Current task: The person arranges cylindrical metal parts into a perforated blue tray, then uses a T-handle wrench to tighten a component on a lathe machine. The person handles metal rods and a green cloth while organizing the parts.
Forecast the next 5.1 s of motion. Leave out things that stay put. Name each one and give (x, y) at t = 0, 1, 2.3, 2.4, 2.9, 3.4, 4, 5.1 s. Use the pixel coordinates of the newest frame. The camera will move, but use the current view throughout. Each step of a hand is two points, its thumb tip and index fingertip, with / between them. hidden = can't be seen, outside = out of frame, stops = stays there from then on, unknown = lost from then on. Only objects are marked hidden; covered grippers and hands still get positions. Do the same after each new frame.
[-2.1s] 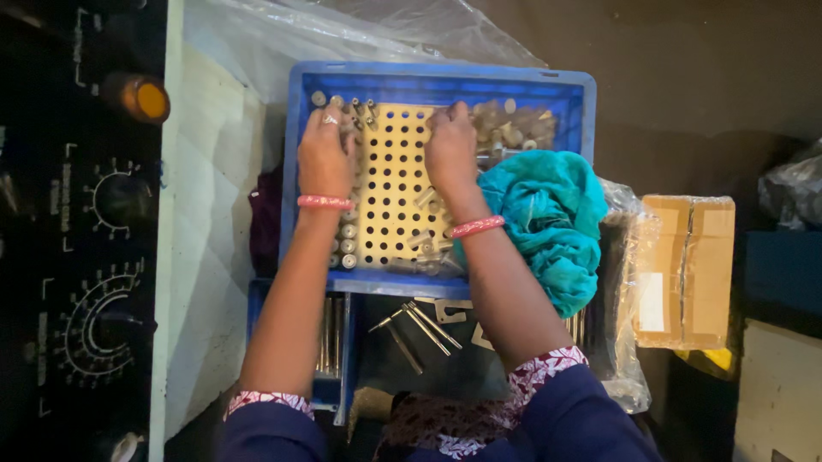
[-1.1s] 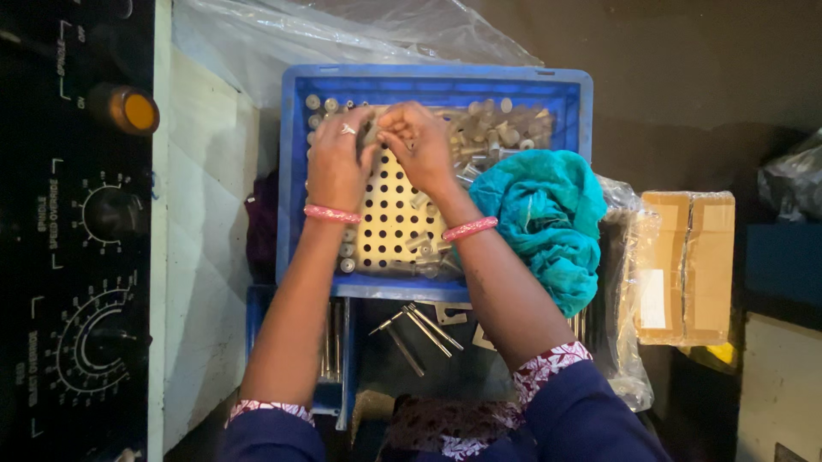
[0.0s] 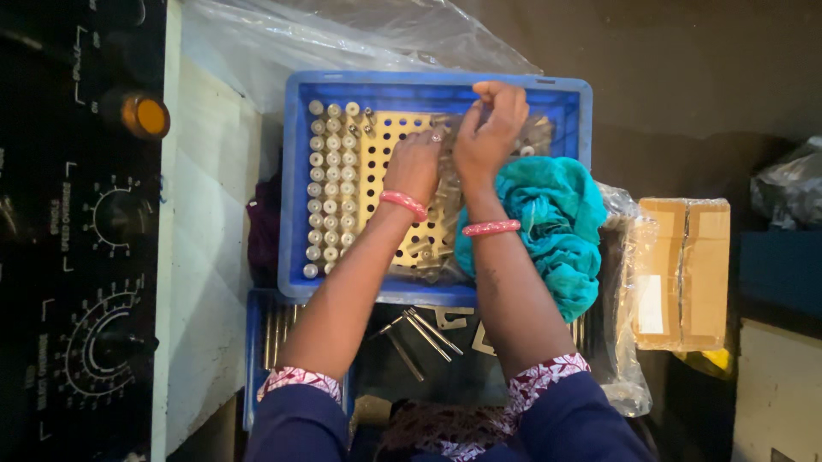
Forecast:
pair of shiny machined rods: (433, 335) (433, 335) (433, 335) (433, 335) (433, 335) (433, 335) (422, 359) (430, 321)
clear plastic cap: hidden (396, 119) (363, 108) (363, 108) hidden hidden hidden hidden
clear plastic cap: hidden hidden hidden (416, 145) (365, 120) hidden hidden hidden
left hand: (436, 147)/(445, 122) (385, 127)/(374, 113) (425, 145)/(421, 138) (420, 152)/(417, 146) (368, 124)/(361, 105) (380, 271)/(373, 249) (428, 358)/(431, 342) (419, 343)/(419, 345)
right hand: (475, 106)/(476, 89) (413, 120)/(418, 106) (439, 142)/(435, 125) (430, 150)/(432, 127) (418, 132)/(423, 121) (425, 299)/(418, 292) (415, 323)/(408, 295) (439, 329)/(432, 317)

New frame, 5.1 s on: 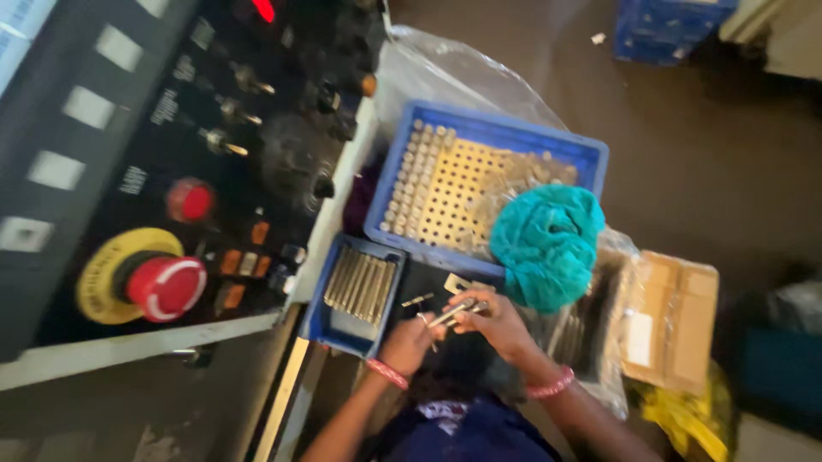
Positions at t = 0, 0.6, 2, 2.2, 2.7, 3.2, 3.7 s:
lathe sliding door with handle: (116, 417) (116, 417) (116, 417) (116, 417) (116, 417) outside outside
pair of shiny machined rods: (452, 312) (453, 249) (455, 149) (444, 146) hidden hidden hidden
left hand: (439, 328)/(437, 333) (397, 310)/(400, 326) (363, 360)/(362, 359) (334, 371)/(332, 367) (171, 383)/(142, 389) (195, 273)/(185, 281) (159, 349)/(149, 360)
right hand: (459, 316)/(455, 306) (475, 246)/(471, 232) (459, 148)/(455, 139) (457, 166)/(440, 146) (472, 166)/(463, 150) (497, 229)/(496, 213) (495, 227)/(492, 212)

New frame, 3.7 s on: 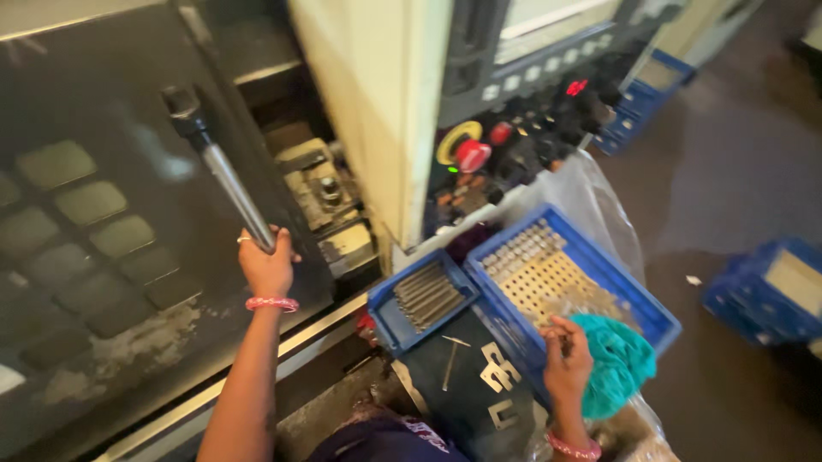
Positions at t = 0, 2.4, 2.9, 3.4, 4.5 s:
lathe sliding door with handle: (135, 231) outside stops
shiny machined rod: hidden (183, 253) (186, 255) (181, 255) (208, 300)
metal clamp with cross pin: hidden (142, 270) (142, 270) (142, 270) (207, 290)
left hand: (283, 230)/(272, 232) (182, 265)/(166, 267) (157, 250)/(171, 246) (177, 242)/(192, 249) (220, 282)/(216, 281)

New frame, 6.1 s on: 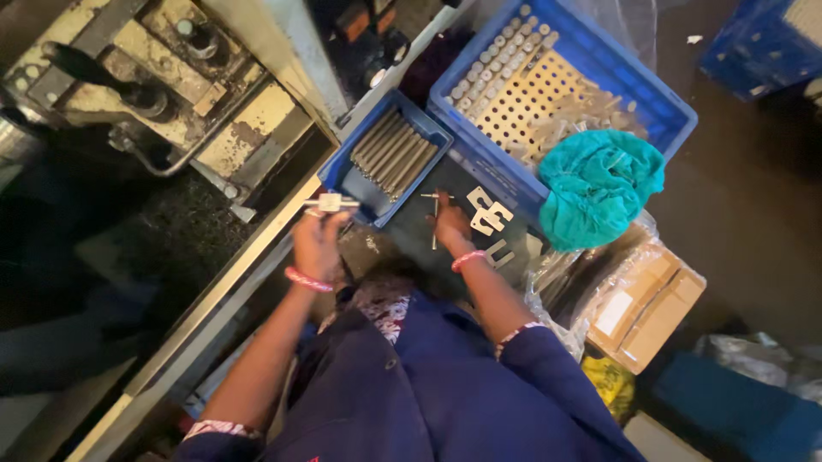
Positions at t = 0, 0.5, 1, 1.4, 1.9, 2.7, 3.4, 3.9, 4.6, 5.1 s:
dark rod with T-shaped clamp: (435, 219) (464, 235) (432, 190) (276, 193) (43, 210) outside outside outside outside outside
shiny machined rod: (325, 216) (424, 224) (434, 219) (443, 215) stops
metal clamp with cross pin: (330, 203) (429, 212) (437, 204) (444, 198) (454, 188) stops
left hand: (343, 213)/(347, 205) (429, 224)/(434, 223) (439, 211)/(448, 204) (331, 200)/(332, 188) (122, 169)/(112, 164) (59, 150)/(49, 149) (38, 146)/(25, 143) (47, 149)/(34, 145) (51, 163)/(25, 174) unknown
right hand: (422, 214)/(438, 179) (451, 226)/(468, 197) (434, 199)/(445, 169) (415, 127)/(417, 117) (491, 62)/(499, 57) (518, 53)/(527, 50) (522, 54)/(521, 53) (517, 44)/(535, 55) (521, 56)/(521, 58) (534, 49)/(525, 43)

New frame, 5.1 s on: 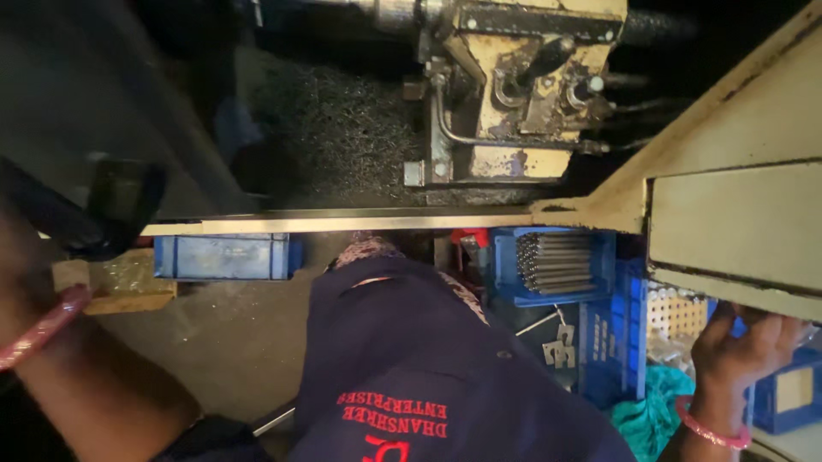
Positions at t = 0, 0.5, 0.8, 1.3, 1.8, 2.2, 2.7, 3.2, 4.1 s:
lathe sliding door with handle: (31, 76) (117, 107) (128, 93) (138, 24) (227, 12) (331, 1) (478, 211) stops
shiny machined rod: (536, 323) (536, 323) (536, 323) (529, 317) (523, 316) (532, 315) (518, 323) (518, 343) (538, 357)
metal clamp with cross pin: (559, 312) (559, 312) (559, 312) (550, 302) (543, 298) (544, 300) (559, 313) stops
right hand: (736, 313)/(738, 306) (722, 292)/(730, 285) (635, 300)/(636, 299) (523, 293)/(566, 287) (528, 292)/(553, 291) (513, 308)/(544, 295) (506, 317)/(510, 316) (519, 343)/(519, 340) (523, 343)/(543, 343)

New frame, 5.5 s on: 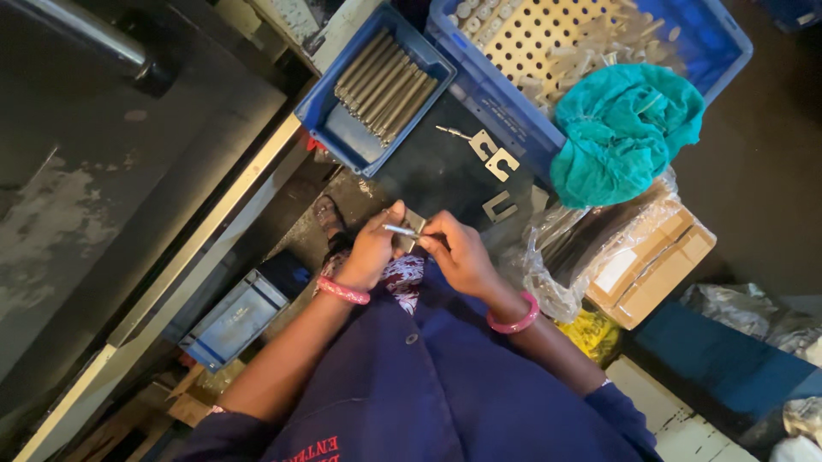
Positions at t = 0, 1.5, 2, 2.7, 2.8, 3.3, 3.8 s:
shiny machined rod: (402, 231) (482, 163) (543, 19) outside outside hidden hidden
flat metal snap gauge: (410, 231) (499, 166) (476, 161) (476, 161) (476, 161) (476, 161) hidden
left hand: (395, 205)/(407, 228) (363, 233)/(357, 213) (345, 237)/(340, 220) (348, 238)/(342, 219) (349, 237)/(343, 219) (350, 226)/(347, 209) (341, 227)/(338, 211)
right hand: (422, 239)/(431, 233) (487, 179)/(493, 162) (555, 34)/(556, 12) outside outside (425, 51)/(425, 46) (385, 118)/(379, 114)

